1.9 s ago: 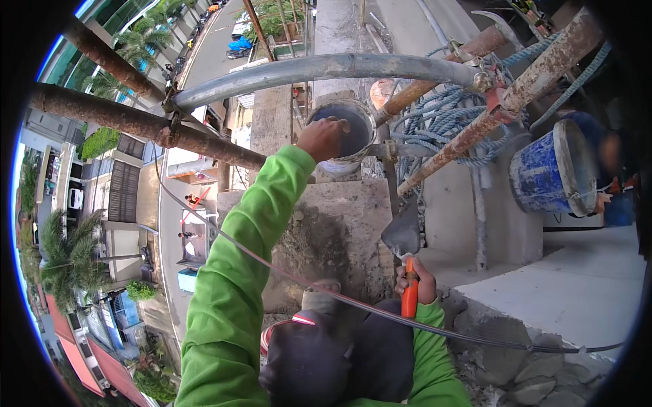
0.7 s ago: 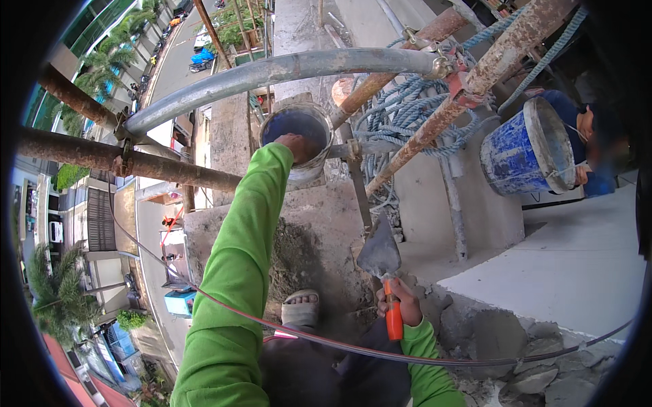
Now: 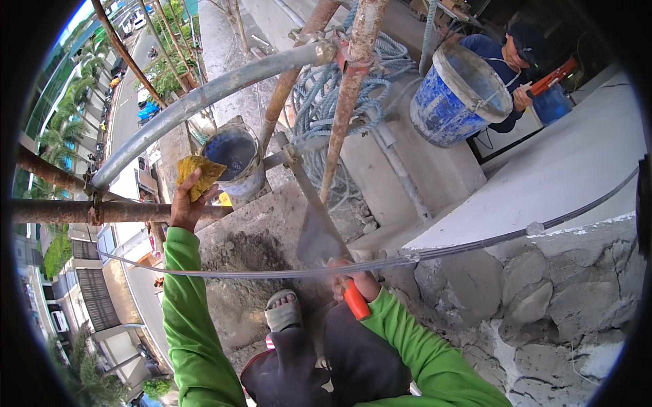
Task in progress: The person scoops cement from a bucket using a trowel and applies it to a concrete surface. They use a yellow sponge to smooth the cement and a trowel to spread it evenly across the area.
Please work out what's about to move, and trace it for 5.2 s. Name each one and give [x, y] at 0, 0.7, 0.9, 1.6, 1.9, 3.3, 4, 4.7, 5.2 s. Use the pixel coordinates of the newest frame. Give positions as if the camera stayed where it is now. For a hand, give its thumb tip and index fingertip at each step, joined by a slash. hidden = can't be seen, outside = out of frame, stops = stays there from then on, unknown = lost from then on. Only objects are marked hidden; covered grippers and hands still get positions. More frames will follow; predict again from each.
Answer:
trowel with orange handle: [332, 259] [373, 238] [371, 238] [370, 243] [367, 242] [368, 242] [368, 243] [367, 244] [351, 245]
yellow sponge: [201, 175] [221, 251] [231, 268] [235, 267] [218, 274] [238, 292] [239, 291] [232, 248] [226, 272]
left hand: [198, 174]/[201, 167] [232, 260]/[217, 244] [241, 280]/[226, 257] [241, 275]/[228, 254] [231, 272]/[223, 263] [238, 284]/[236, 273] [241, 284]/[239, 272] [242, 252]/[235, 246] [235, 274]/[227, 266]
right hand: [339, 264]/[332, 268] [382, 234]/[374, 240] [381, 232]/[373, 238] [368, 246]/[367, 250] [366, 247]/[365, 248] [367, 248]/[365, 251] [366, 248]/[366, 252] [371, 247]/[370, 249] [360, 263]/[357, 256]

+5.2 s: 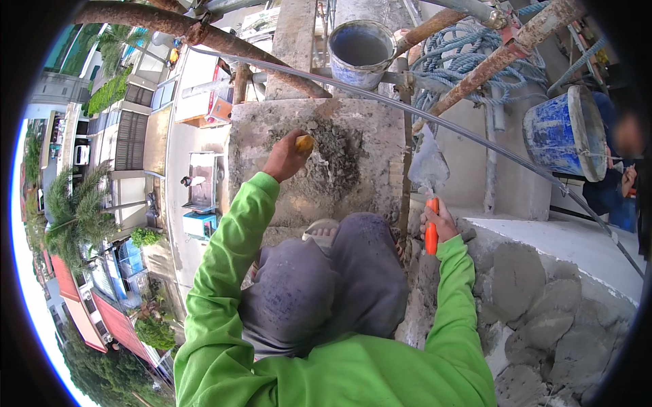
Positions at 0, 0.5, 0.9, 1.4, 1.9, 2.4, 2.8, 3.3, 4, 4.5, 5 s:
trowel with orange handle: [430, 186] [377, 156] [324, 146] [352, 159] [334, 172] [333, 165] [388, 214] [322, 170] [337, 156] [296, 123] [344, 133]
yellow sponge: [304, 143] [270, 183] [259, 195] [305, 162] [284, 157] [275, 148] [284, 155] [271, 145] [284, 131] [238, 146] [274, 163]
left hand: [312, 150]/[307, 139] [280, 195]/[276, 182] [270, 207]/[265, 194] [314, 168]/[304, 161] [293, 166]/[286, 154] [284, 156]/[279, 148] [294, 158]/[285, 148] [286, 148]/[277, 143] [292, 131]/[286, 127] [223, 124]/[245, 128] [284, 145]/[283, 150]
right hand: [429, 206]/[427, 200] [377, 167]/[381, 165] [349, 176]/[338, 163] [363, 198]/[360, 179] [335, 192]/[336, 186] [355, 198]/[353, 186] [388, 234]/[387, 225] [336, 197]/[333, 183] [362, 192]/[356, 176] [323, 142]/[318, 134] [360, 161]/[358, 152]

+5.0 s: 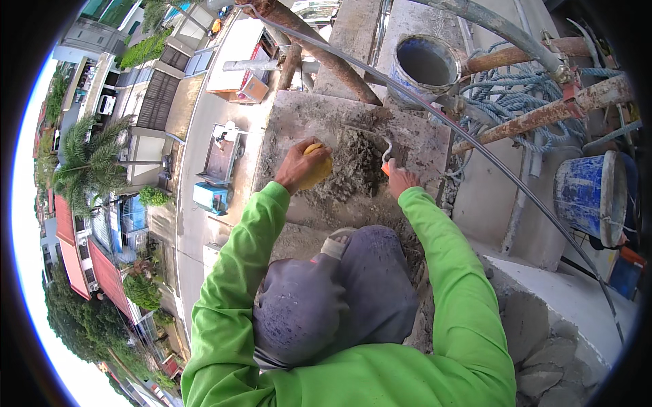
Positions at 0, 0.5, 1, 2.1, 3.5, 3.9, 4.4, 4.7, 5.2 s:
trowel with orange handle: [385, 146] [408, 194] [363, 168] [341, 193] [371, 187] [382, 185] [371, 187] [374, 177] [371, 199]
yellow sponge: [315, 165] [355, 160] [319, 158] [267, 157] [274, 170] [288, 169] [298, 170] [293, 173] [298, 175]
left hand: [330, 149]/[325, 153] [364, 164]/[362, 160] [334, 148]/[330, 159] [268, 133]/[281, 146] [272, 146]/[286, 156] [291, 146]/[300, 157] [301, 146]/[311, 159] [296, 148]/[307, 160] [303, 152]/[311, 165]
right hand: [395, 177]/[395, 167] [410, 222]/[413, 217] [383, 201]/[379, 189] [363, 211]/[364, 211] [386, 199]/[396, 197] [390, 198]/[389, 199] [384, 198]/[381, 189] [390, 184]/[385, 179] [385, 202]/[381, 199]

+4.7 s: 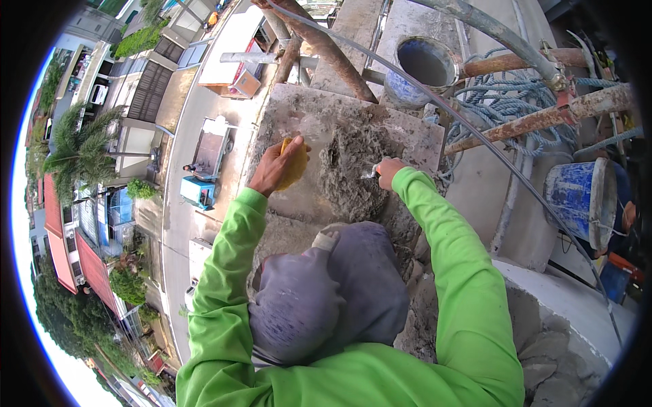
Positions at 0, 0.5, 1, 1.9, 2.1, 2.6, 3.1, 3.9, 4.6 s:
trowel with orange handle: [370, 173] [365, 195] [371, 183] [380, 147] [405, 151] [387, 187] [369, 205] [371, 180] [390, 183]
yellow sponge: [291, 163] [296, 166] [299, 164] [290, 169] [298, 165] [308, 166] [298, 170] [294, 162] [284, 165]
left hand: [297, 138]/[306, 151] [303, 142]/[310, 157] [309, 140]/[312, 156] [297, 144]/[303, 158] [306, 141]/[311, 155] [321, 142]/[322, 157] [309, 146]/[312, 161] [302, 138]/[308, 151] [292, 140]/[299, 154]
right hand: [386, 180]/[380, 176] [379, 199]/[375, 195] [388, 192]/[381, 185] [395, 182]/[394, 169] [398, 180]/[403, 171] [382, 222]/[388, 210] [359, 228]/[361, 221] [372, 185]/[381, 198] [391, 199]/[403, 197]

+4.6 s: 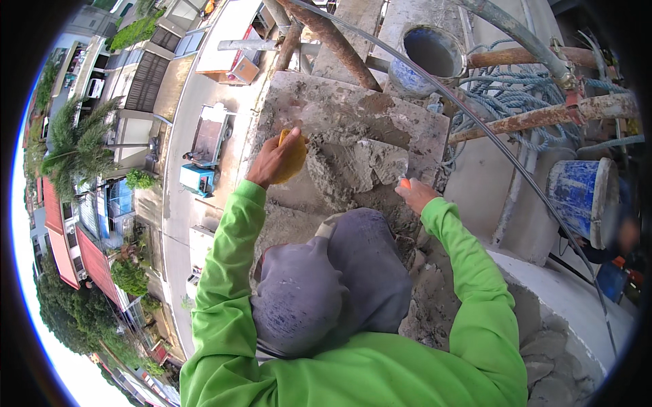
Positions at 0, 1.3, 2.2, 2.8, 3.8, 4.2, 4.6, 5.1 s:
trowel with orange handle: [395, 173] [385, 151] [358, 184] [371, 180] [390, 178] [382, 162] [375, 192] [387, 202]
yellow sponge: [288, 156] [286, 154] [271, 165] [265, 171] [260, 177] [267, 172] stops
left hand: [296, 130]/[303, 144] [290, 127]/[299, 138] [270, 139]/[279, 146] [263, 144]/[276, 154] [261, 150]/[271, 159] [267, 147]/[278, 155] [271, 142]/[282, 152] [270, 149]/[282, 159]
right hand: [397, 190]/[408, 188] [391, 193]/[396, 179] [375, 181]/[382, 186] [392, 175]/[399, 188] [405, 178]/[414, 167] [402, 168]/[413, 164] [389, 191]/[395, 187] [404, 206]/[411, 198]

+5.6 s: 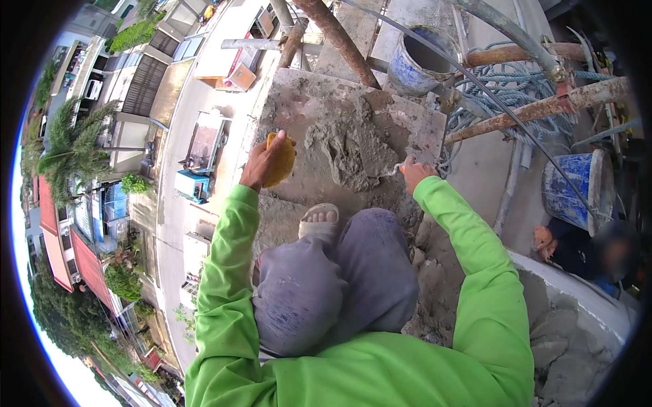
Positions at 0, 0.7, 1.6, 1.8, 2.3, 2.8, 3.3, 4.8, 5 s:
trowel with orange handle: [385, 173] [386, 172] [369, 170] [378, 177] [405, 116] [415, 156] [390, 181] [393, 161] [398, 159]
yellow sponge: [279, 160] [280, 160] [281, 159] [277, 162] [275, 165] [278, 161] [294, 143] hidden hidden
left hand: [281, 132]/[290, 146] [284, 133]/[291, 148] [285, 132]/[293, 147] [281, 135]/[290, 150] [279, 139]/[287, 152] [281, 136]/[290, 148] [280, 110]/[307, 119] [267, 159]/[264, 147] [250, 165]/[250, 156]
right hand: [406, 181]/[411, 168] [410, 187]/[412, 168] [386, 181]/[391, 165] [401, 183]/[400, 165] [413, 140]/[416, 129] [402, 199]/[408, 185] [389, 203]/[395, 192] [395, 197]/[400, 186] [390, 192]/[398, 178]

